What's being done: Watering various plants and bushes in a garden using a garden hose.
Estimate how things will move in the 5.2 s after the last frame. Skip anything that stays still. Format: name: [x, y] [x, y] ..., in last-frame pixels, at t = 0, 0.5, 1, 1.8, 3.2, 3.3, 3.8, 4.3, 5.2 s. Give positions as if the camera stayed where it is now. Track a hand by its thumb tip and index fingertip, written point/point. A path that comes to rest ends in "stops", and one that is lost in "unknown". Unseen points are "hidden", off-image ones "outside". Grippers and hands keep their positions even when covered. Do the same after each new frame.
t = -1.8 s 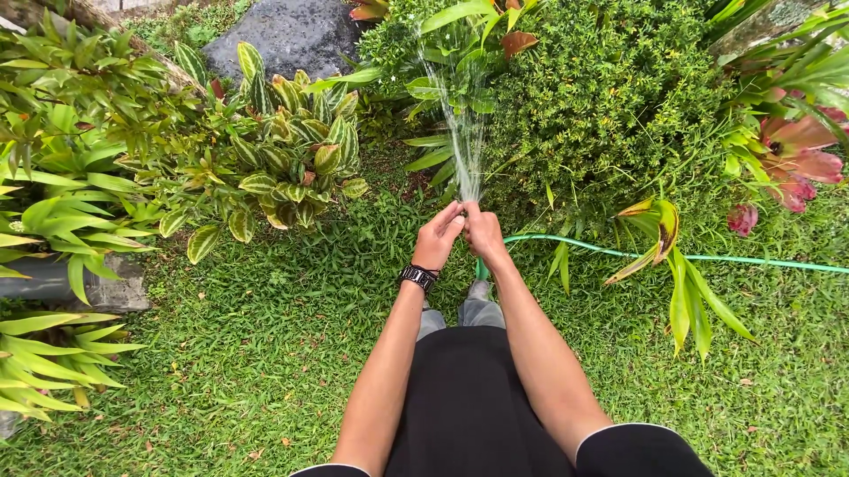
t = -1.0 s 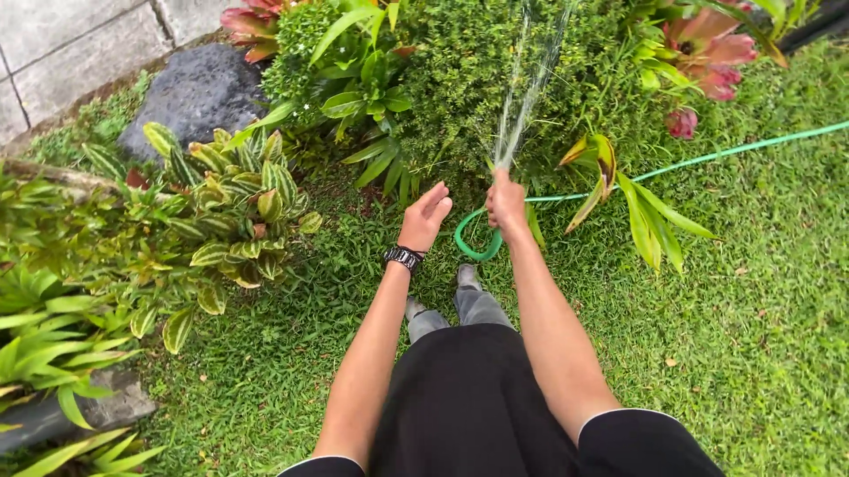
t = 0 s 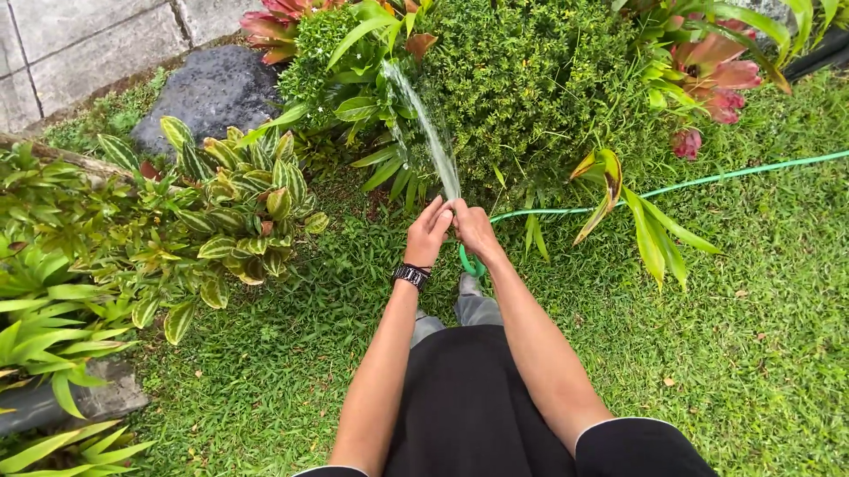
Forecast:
green garden hose: [474, 270] [473, 270] [473, 259] [494, 263] [493, 278] [492, 276] [480, 263] stops
left hand: [445, 213]/[439, 197] [450, 213]/[448, 196] [449, 196]/[447, 179] [474, 197]/[473, 179] [469, 209]/[465, 195] stops
right hand: [456, 201]/[458, 227] [463, 198]/[463, 223] [474, 178]/[471, 205] [529, 181]/[521, 201] [502, 200]/[495, 226] [490, 205]/[489, 228] [487, 194]/[483, 220] [518, 188]/[507, 212] [503, 191]/[493, 215]

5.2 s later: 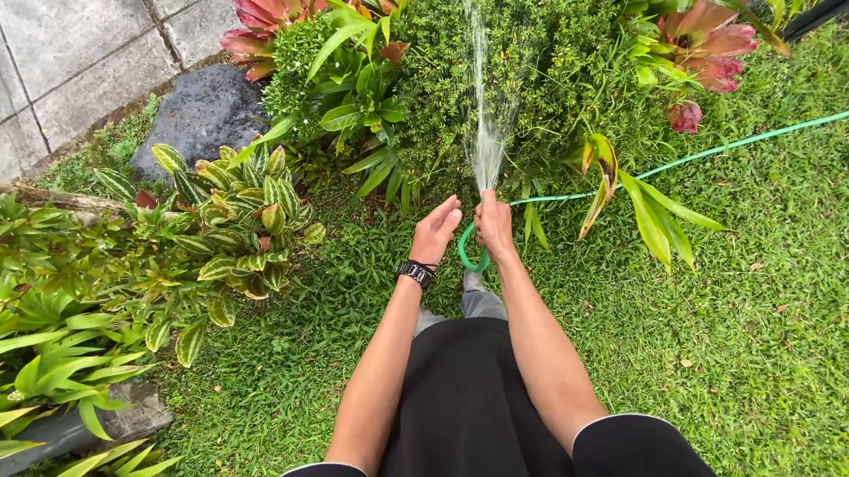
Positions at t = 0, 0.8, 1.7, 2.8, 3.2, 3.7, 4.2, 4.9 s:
green garden hose: [474, 266] [477, 264] [470, 245] [534, 167] [542, 169] [512, 184] [472, 210] [455, 282]
left hand: [457, 213]/[453, 196] [451, 199]/[447, 181] [441, 195]/[437, 177] [532, 114]/[526, 99] [546, 109]/[541, 94] [490, 132]/[483, 118] [417, 215]/[411, 203] [388, 297]/[389, 276]
right hand: [486, 191]/[479, 216] [479, 182]/[472, 210] [443, 178]/[448, 205] [556, 72]/[551, 102] [572, 75]/[566, 104] [534, 93]/[529, 120] [424, 208]/[438, 234] [407, 275]/[404, 294]

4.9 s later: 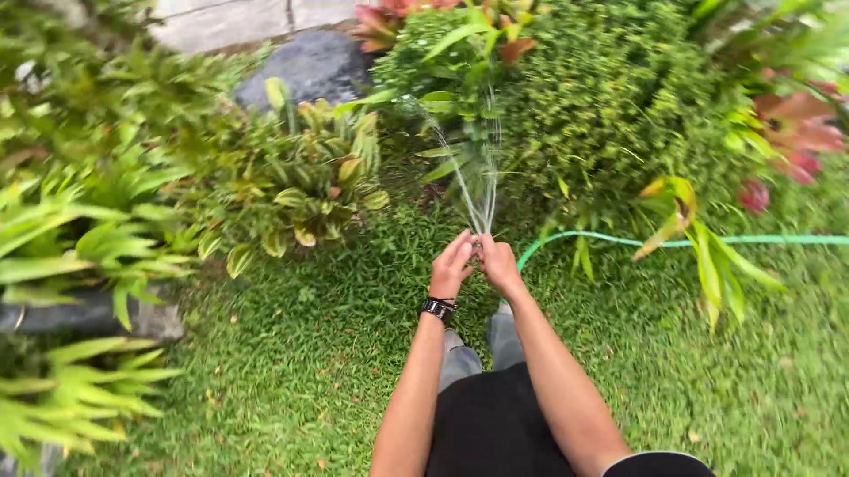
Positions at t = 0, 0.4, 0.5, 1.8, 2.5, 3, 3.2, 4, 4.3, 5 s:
green garden hose: [528, 253] [544, 309] [559, 315] [614, 257] [580, 334] [569, 273] [563, 317] [576, 320] stops
left hand: [466, 247]/[467, 232] [518, 251]/[519, 236] [546, 246]/[545, 232] [565, 257]/[561, 243] [552, 252]/[547, 240] [516, 254]/[512, 241] [517, 253]/[513, 239] [551, 255]/[552, 243] [548, 257]/[547, 243] [560, 260]/[561, 247]
right hand: [486, 234]/[475, 252] [567, 246]/[557, 271] [582, 249]/[575, 275] [574, 249]/[564, 276] [600, 266]/[590, 287] [528, 264]/[530, 293] [532, 251]/[531, 279] [561, 248]/[553, 276] [559, 250]/[554, 277] [575, 253]/[565, 281]

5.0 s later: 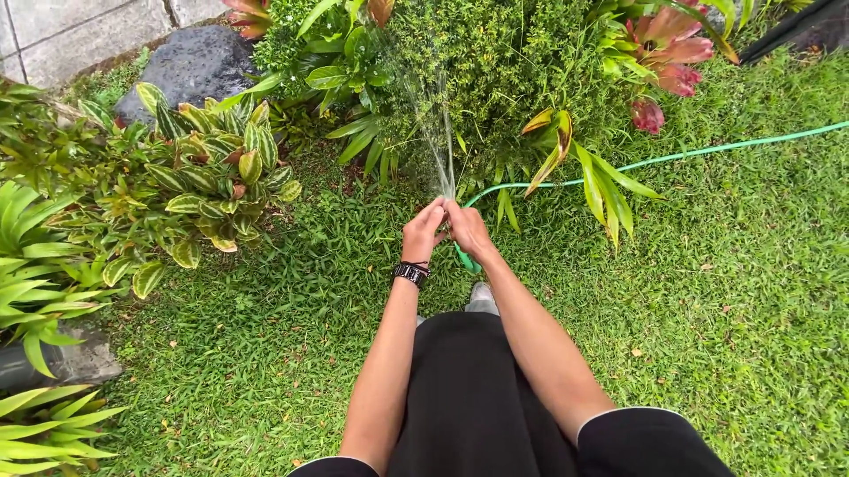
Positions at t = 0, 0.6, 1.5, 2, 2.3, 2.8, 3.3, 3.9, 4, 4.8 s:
green garden hose: [470, 264] [476, 269] [473, 271] [481, 281] [478, 278] [487, 283] [475, 277] [479, 283] [481, 284] [478, 266]
right hand: [451, 200]/[451, 229] [466, 205]/[457, 227] [473, 207]/[473, 229] [483, 213]/[478, 236] [482, 209]/[478, 232] [469, 220]/[467, 242] [482, 211]/[476, 232] [478, 218]/[471, 241] [474, 220]/[469, 245] [493, 194]/[486, 215]

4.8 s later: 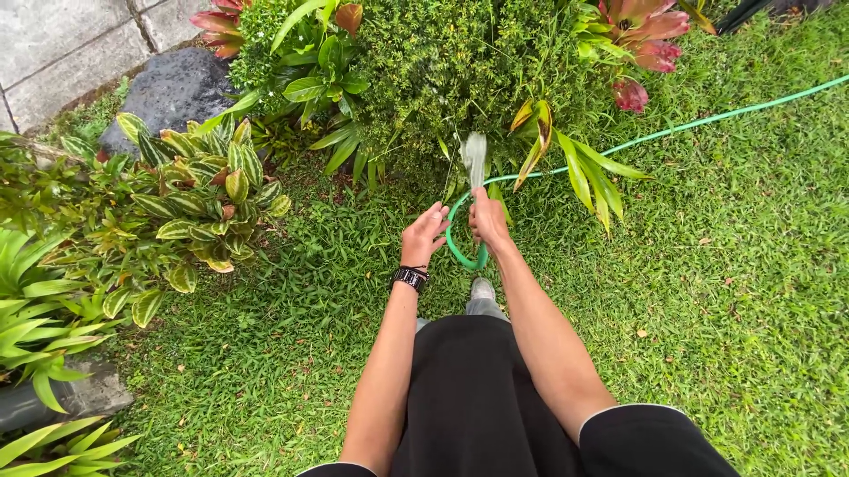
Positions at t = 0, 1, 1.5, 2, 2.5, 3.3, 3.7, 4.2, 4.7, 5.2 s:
green garden hose: [468, 265] [518, 247] [535, 244] [531, 254] [569, 245] [415, 235] [309, 376] [209, 438] [112, 447] outside
left hand: [436, 214]/[437, 203] [506, 196]/[505, 184] [514, 193]/[506, 176] [503, 201]/[495, 189] [535, 202]/[529, 190] [407, 267]/[403, 265] [284, 346]/[284, 347] [181, 404]/[187, 404] [80, 415]/[88, 412] outside
right hand: [476, 191]/[471, 213] [521, 173]/[516, 201] [519, 178]/[516, 207] [531, 193]/[532, 215] [607, 171]/[602, 190] [347, 230]/[357, 252] [200, 321]/[219, 340] [79, 400]/[102, 416] outside outside

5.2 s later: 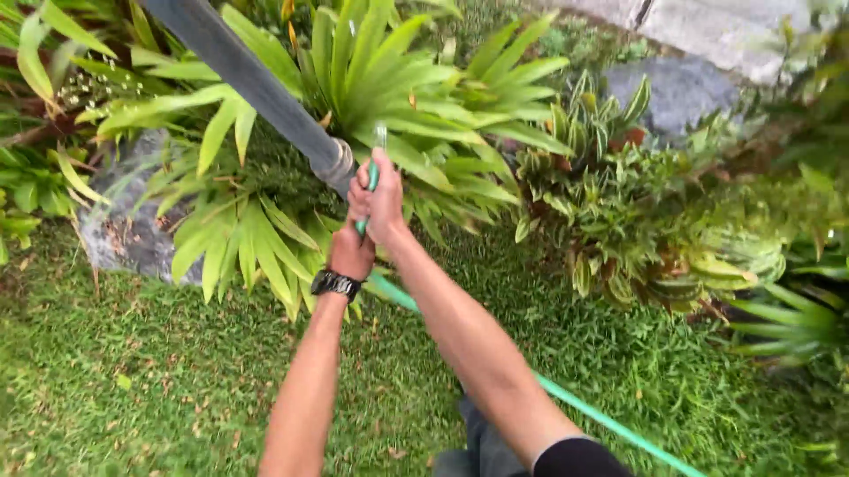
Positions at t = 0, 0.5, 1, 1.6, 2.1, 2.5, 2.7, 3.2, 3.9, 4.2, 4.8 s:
green garden hose: [393, 291] [439, 316] [465, 395] [516, 423] [520, 469] [516, 467] [512, 449] [511, 422] [506, 413] [508, 424] [502, 422]
left hand: [373, 227]/[366, 215] [448, 280]/[450, 265] [436, 352]/[450, 336] [502, 396]/[512, 371] [552, 435]/[555, 400] [526, 412]/[526, 377] [522, 389]/[519, 355] [520, 369]/[521, 336] [515, 342]/[516, 315] [519, 341]/[520, 315] [514, 348]/[515, 325]
right hand: [376, 153]/[368, 182] [484, 220]/[463, 236] [475, 343]/[454, 357] [515, 372]/[494, 374] [545, 405]/[539, 398] [521, 391]/[508, 396] [523, 364]/[501, 381] [530, 347]/[510, 355] [528, 333]/[511, 362] [533, 343]/[519, 370] [523, 343]/[505, 368]

